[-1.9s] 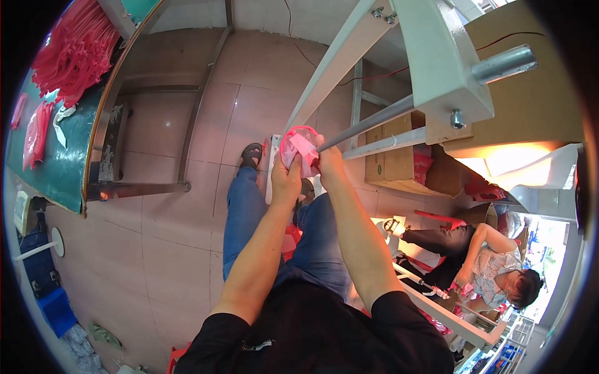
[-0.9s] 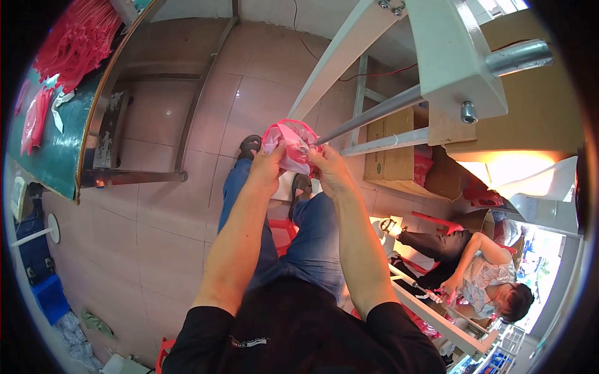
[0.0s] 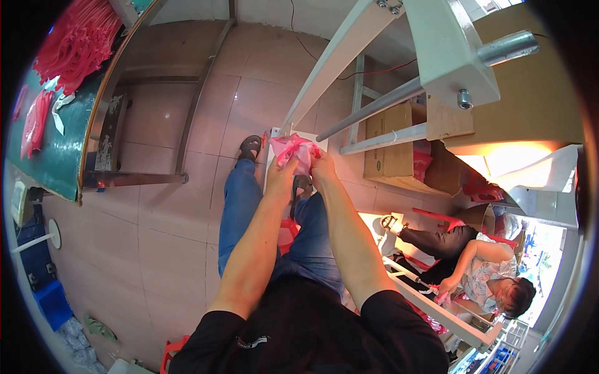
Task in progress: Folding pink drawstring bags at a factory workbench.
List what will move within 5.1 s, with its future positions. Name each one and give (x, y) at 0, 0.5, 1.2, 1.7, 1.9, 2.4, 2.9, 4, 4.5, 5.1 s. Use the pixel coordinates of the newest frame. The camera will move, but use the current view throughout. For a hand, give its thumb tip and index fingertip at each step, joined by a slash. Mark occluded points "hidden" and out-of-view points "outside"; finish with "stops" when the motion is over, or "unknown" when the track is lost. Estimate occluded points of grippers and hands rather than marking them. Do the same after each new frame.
translucent pink plastic bag with round logo: (295, 153) (288, 146) (287, 149) (286, 148) (294, 144) (329, 113) (338, 129) (352, 109) (346, 103) (320, 128)
left hand: (296, 156)/(293, 148) (297, 156)/(294, 146) (295, 153)/(291, 144) (289, 153)/(290, 146) (281, 132)/(285, 123) (311, 96)/(317, 91) (323, 159)/(310, 145) (358, 39)/(351, 29) (340, 28)/(343, 12) (310, 95)/(309, 77)
right hand: (305, 148)/(301, 146) (300, 139)/(302, 142) (301, 148)/(302, 157) (304, 145)/(300, 148) (319, 135)/(315, 131) (376, 101)/(367, 99) (380, 141)/(384, 130) (393, 139)/(392, 115) (371, 139)/(376, 122) (337, 150)/(330, 143)

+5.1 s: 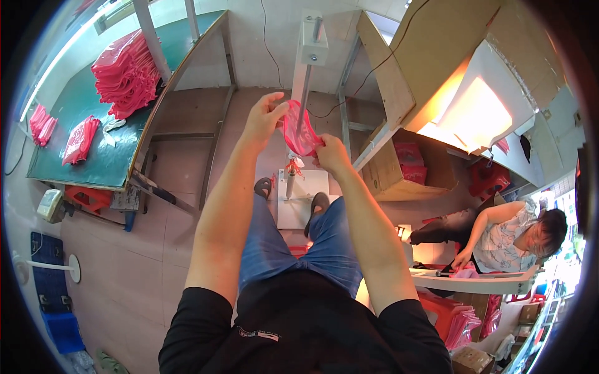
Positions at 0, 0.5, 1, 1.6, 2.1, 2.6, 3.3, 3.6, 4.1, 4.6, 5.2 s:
translucent pink plastic bag with round logo: (299, 130) (319, 164) (324, 194) (324, 204) (308, 207) (306, 207) (314, 219) (313, 223) (315, 226) stops
left hand: (286, 106)/(285, 98) (290, 186)/(294, 190) (304, 184)/(303, 176) (297, 187)/(300, 184) (276, 180)/(284, 184) (267, 188)/(267, 183) (314, 205)/(314, 200) (310, 206)/(311, 201) (314, 211)/(315, 204) (315, 212)/(316, 205) (318, 216)/(317, 209)
right hand: (317, 146)/(312, 144) (336, 169)/(334, 166) (366, 194)/(361, 189) (360, 197)/(356, 184) (331, 209)/(324, 194) (331, 210)/(327, 196) (324, 208)/(324, 200) (323, 213)/(324, 207) (321, 215)/(321, 211) (324, 214)/(322, 210) (328, 213)/(326, 216)

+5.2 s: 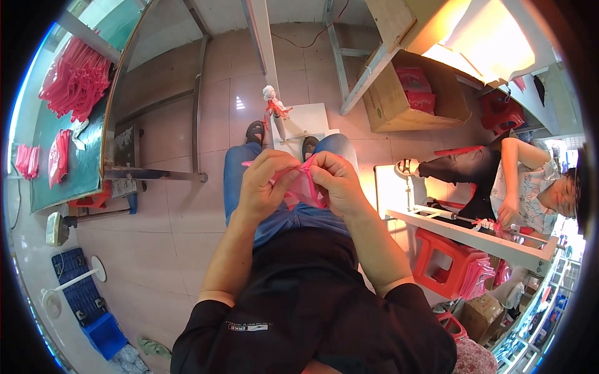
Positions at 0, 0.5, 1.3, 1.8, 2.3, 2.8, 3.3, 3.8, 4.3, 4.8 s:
translucent pink plastic bag with round logo: (299, 185) (300, 179) (310, 189) (322, 190) (321, 172) (331, 164) (321, 166) (332, 173) (333, 173) (330, 178)
left hand: (299, 172)/(297, 164) (296, 164)/(293, 158) (294, 180)/(297, 177) (309, 190)/(307, 179) (302, 182)/(304, 180) (307, 182)/(314, 167) (310, 181)/(316, 172) (308, 180)/(314, 167) (308, 183)/(321, 170) (305, 187)/(316, 170)
right hand: (312, 166)/(311, 170) (311, 167)/(316, 168) (306, 184)/(306, 166) (318, 175)/(318, 169) (321, 181)/(324, 163) (322, 182)/(322, 175) (324, 184)/(324, 177) (320, 187)/(325, 170) (321, 188)/(324, 177) (320, 186)/(321, 179)

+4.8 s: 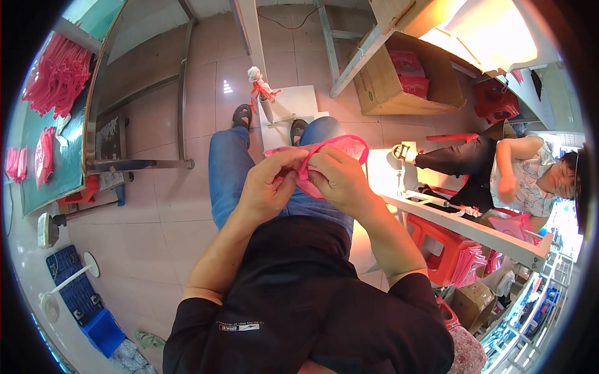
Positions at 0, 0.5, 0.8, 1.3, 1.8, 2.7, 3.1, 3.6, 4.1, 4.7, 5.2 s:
translucent pink plastic bag with round logo: (320, 164) (319, 173) (318, 178) (316, 187) (312, 191) (312, 189) (311, 192) (313, 189) (315, 187) (315, 188) (319, 189)
left hand: (292, 174)/(304, 155) (296, 180)/(306, 165) (297, 178)/(309, 165) (297, 182)/(303, 174) (301, 191)/(298, 180) (292, 182)/(294, 177) (297, 188)/(296, 181) (305, 192)/(303, 184) (297, 183)/(299, 173) (299, 188)/(301, 182) (298, 189)/(299, 181)
right hand: (309, 173)/(310, 165) (312, 181)/(315, 176) (313, 179)/(313, 171) (314, 179)/(311, 173) (307, 184)/(311, 177) (303, 188)/(306, 181) (305, 185)/(308, 180) (313, 185)/(314, 184) (312, 185)/(313, 181) (313, 185)/(315, 178) (311, 193)/(314, 182)

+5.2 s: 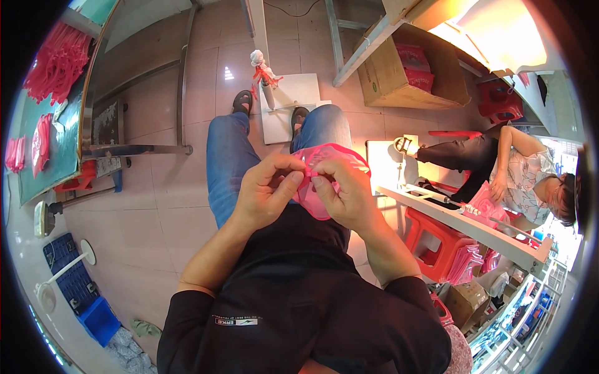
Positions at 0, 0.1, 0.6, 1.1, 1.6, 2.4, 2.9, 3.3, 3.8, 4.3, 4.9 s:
translucent pink plastic bag with round logo: (321, 178) (321, 178) (317, 177) (313, 165) (323, 180) (316, 195) (321, 196) (322, 199) (323, 200) (327, 199) (330, 195)
left hand: (299, 177)/(300, 168) (300, 179)/(303, 168) (304, 186)/(312, 170) (306, 177)/(307, 170) (312, 167)/(320, 151) (314, 188)/(320, 180) (326, 186)/(330, 178) (323, 192)/(326, 187) (329, 180)/(334, 175) (319, 187)/(330, 183) (334, 178)/(346, 174)
right hand: (312, 181)/(316, 170) (313, 182)/(316, 172) (316, 190)/(319, 177) (322, 178)/(318, 165) (323, 181)/(324, 174) (328, 192)/(331, 179) (334, 191)/(339, 180) (336, 196)/(340, 186) (342, 196)/(343, 189) (345, 194)/(345, 188) (352, 194)/(342, 186)

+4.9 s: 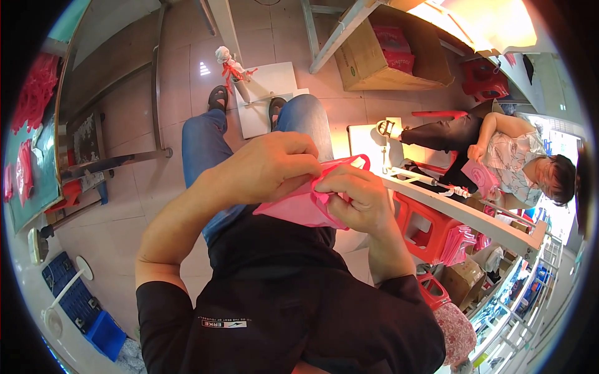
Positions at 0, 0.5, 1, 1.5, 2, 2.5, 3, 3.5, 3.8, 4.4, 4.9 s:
translucent pink plastic bag with round logo: (307, 197) (312, 194) (313, 190) (311, 193) (309, 194) (300, 179) (299, 170) (291, 130) (273, 127) (276, 119) (275, 127)
left hand: (310, 179)/(322, 174) (308, 175)/(314, 167) (313, 186)/(313, 175) (303, 187)/(303, 180) (308, 194)/(308, 182) (271, 167)/(267, 158) (247, 170)/(226, 142) (252, 152)/(253, 134) (223, 134)/(231, 125) (220, 131)/(232, 126) (222, 137)/(219, 122)
right hand: (331, 194)/(319, 187) (315, 184)/(323, 178) (319, 183)/(324, 177) (309, 188)/(318, 182) (306, 189)/(314, 182) (299, 207)/(307, 187) (322, 182)/(322, 179) (330, 135)/(333, 127) (311, 162)/(312, 157) (302, 161)/(316, 148) (304, 163)/(312, 160)

